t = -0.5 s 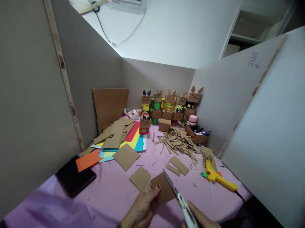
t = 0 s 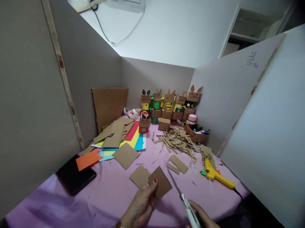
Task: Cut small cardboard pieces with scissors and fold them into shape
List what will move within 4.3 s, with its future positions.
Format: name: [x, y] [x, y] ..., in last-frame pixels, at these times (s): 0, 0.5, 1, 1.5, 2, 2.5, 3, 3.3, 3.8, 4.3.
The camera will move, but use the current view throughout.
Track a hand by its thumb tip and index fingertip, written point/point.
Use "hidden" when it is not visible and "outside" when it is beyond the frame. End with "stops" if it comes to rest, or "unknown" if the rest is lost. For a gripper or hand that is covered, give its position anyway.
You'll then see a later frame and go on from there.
white-handled scissors: hidden [187, 190] [177, 184] stops
small brown cardboard piece: [160, 183] [158, 180] [164, 186] [169, 196] [171, 197] [171, 198] stops
left hand: [158, 181]/[158, 172] [156, 178]/[155, 170] [163, 184]/[164, 178] [171, 199]/[174, 200] [170, 188]/[175, 192] [169, 188]/[174, 193] [167, 189]/[169, 185] [171, 204]/[161, 181] [171, 203]/[168, 179] [171, 205]/[170, 180]

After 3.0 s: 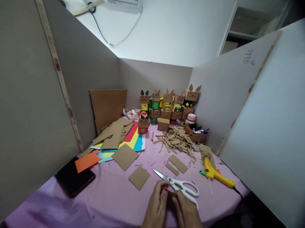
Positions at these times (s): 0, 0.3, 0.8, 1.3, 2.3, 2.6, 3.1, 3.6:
left hand: [165, 190]/[168, 185] [170, 205]/[160, 182] [170, 204]/[166, 179] [170, 205]/[169, 181] [169, 202]/[173, 187] [170, 201]/[173, 189] [170, 200]/[173, 191] [168, 197]/[161, 176]
right hand: [174, 199]/[171, 199] [174, 200]/[171, 204] [176, 201]/[171, 192] [176, 203]/[168, 192] [174, 201]/[166, 193] [174, 201]/[166, 193] [173, 200]/[165, 193] [171, 198]/[166, 198]

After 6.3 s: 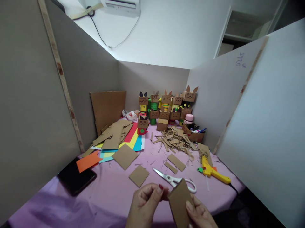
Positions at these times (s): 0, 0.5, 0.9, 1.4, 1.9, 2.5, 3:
small brown cardboard piece: hidden [178, 206] [177, 201] [167, 193] [166, 196] stops
left hand: [165, 188]/[169, 196] outside/[180, 186] [178, 223]/[174, 179] [161, 194]/[164, 192] [162, 195]/[166, 195] [161, 195]/[165, 196] [165, 194]/[168, 192]

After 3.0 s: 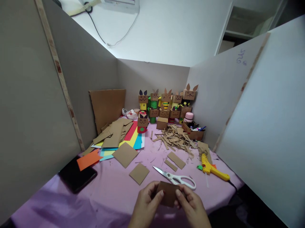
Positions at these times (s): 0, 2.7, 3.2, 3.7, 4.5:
small brown cardboard piece: [168, 194] [171, 209] [166, 192] [166, 196] [165, 195]
left hand: [165, 191]/[168, 189] outside/[172, 188] [158, 194]/[163, 187] [159, 186]/[164, 190] [163, 187]/[163, 189]

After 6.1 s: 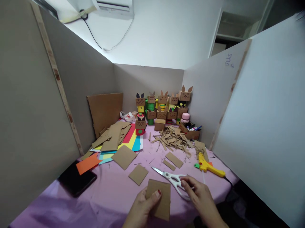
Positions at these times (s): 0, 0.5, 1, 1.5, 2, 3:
white-handled scissors: [172, 179] [172, 179] [172, 179] [173, 180] [181, 183] [185, 211]
small brown cardboard piece: [159, 199] [164, 210] [168, 215] [159, 211] [151, 201] [151, 207]
left hand: [163, 191]/[164, 187] [169, 206]/[171, 203] [172, 215]/[175, 214] [163, 204]/[167, 198] [155, 196]/[157, 192] [157, 214]/[163, 207]
right hand: [180, 181]/[179, 185] [171, 188]/[176, 203] [168, 181]/[169, 196] [183, 190]/[177, 181] [189, 202]/[180, 187] outside/[186, 212]

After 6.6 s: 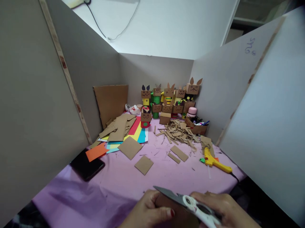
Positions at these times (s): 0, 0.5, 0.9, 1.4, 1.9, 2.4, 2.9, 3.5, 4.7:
white-handled scissors: [192, 205] [183, 166] [184, 163] [183, 166] [184, 168] [190, 171] [189, 188] [191, 193] [191, 195]
small brown cardboard piece: [172, 210] [160, 175] [167, 181] [164, 183] [161, 182] [160, 184] [163, 188] [166, 193] [167, 195]
left hand: [178, 213]/[177, 225] [164, 170]/[165, 167] [170, 179]/[170, 180] [168, 180]/[172, 177] [164, 177]/[166, 170] [164, 180]/[167, 172] [167, 188]/[169, 184] [172, 194]/[174, 200] [174, 198]/[177, 203]
right hand: [196, 220]/[191, 214] [190, 172]/[184, 163] [173, 173]/[171, 175] [186, 179]/[183, 167] [194, 178]/[188, 169] [202, 196]/[189, 182] [201, 211]/[189, 184] [205, 217]/[190, 191] [199, 213]/[192, 205]

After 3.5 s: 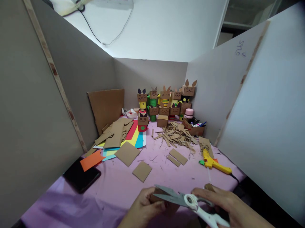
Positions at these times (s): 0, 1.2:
right hand: outside/[191, 199] [201, 224]/[193, 214]

